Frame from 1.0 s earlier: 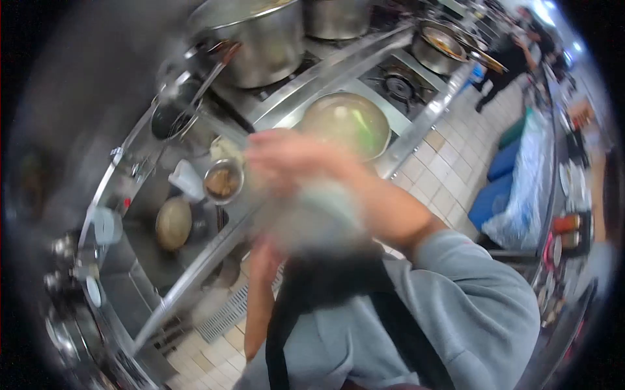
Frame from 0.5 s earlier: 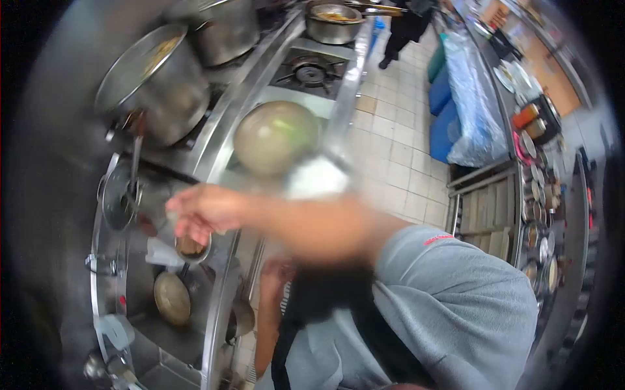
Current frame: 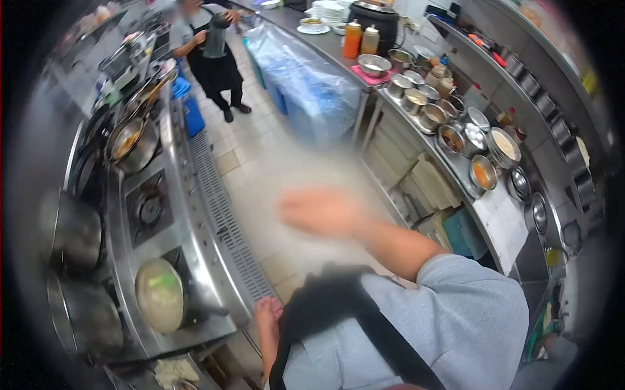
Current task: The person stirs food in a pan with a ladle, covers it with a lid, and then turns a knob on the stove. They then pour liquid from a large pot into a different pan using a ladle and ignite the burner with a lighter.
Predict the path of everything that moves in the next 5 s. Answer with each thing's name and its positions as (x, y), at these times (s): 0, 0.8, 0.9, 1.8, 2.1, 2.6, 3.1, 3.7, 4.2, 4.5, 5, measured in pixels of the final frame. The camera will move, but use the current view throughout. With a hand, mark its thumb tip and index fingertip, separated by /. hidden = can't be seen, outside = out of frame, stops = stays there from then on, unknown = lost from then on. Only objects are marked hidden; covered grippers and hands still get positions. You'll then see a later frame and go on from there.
orange long-neck lighter: (478, 42) (478, 42) (478, 42) (486, 37) (370, 53) (235, 179) (191, 257) (188, 261) (202, 251) (220, 199) (260, 185)
left hand: (267, 296)/(269, 295) (251, 204)/(252, 207) (251, 199)/(252, 202) (289, 254)/(289, 260) (244, 269)/(246, 271) (214, 253)/(223, 256) (218, 259)/(220, 256) (220, 266)/(220, 261) (218, 266)/(217, 262) (226, 269)/(227, 267) (219, 268)/(221, 265)
right hand: (285, 214)/(284, 212) (451, 48)/(456, 51) (466, 40)/(472, 42) (470, 42)/(469, 35) (365, 71)/(356, 51) (243, 182)/(235, 180) (194, 247)/(191, 249) (189, 257)/(190, 256) (204, 244)/(203, 248) (219, 189)/(222, 197) (256, 179)/(261, 186)

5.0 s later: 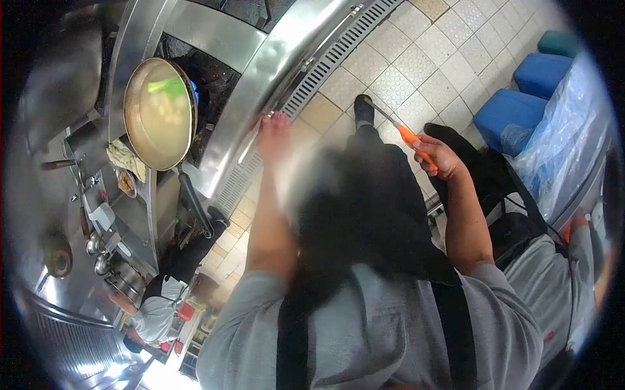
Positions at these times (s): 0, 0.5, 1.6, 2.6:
orange long-neck lighter: (409, 137) (412, 153) outside hidden
left hand: (263, 116)/(270, 113) (261, 115)/(270, 111) (310, 201)/(308, 188) (315, 239)/(314, 229)
right hand: (415, 140)/(408, 139) (414, 156)/(410, 153) outside/(448, 388) (498, 366)/(500, 365)

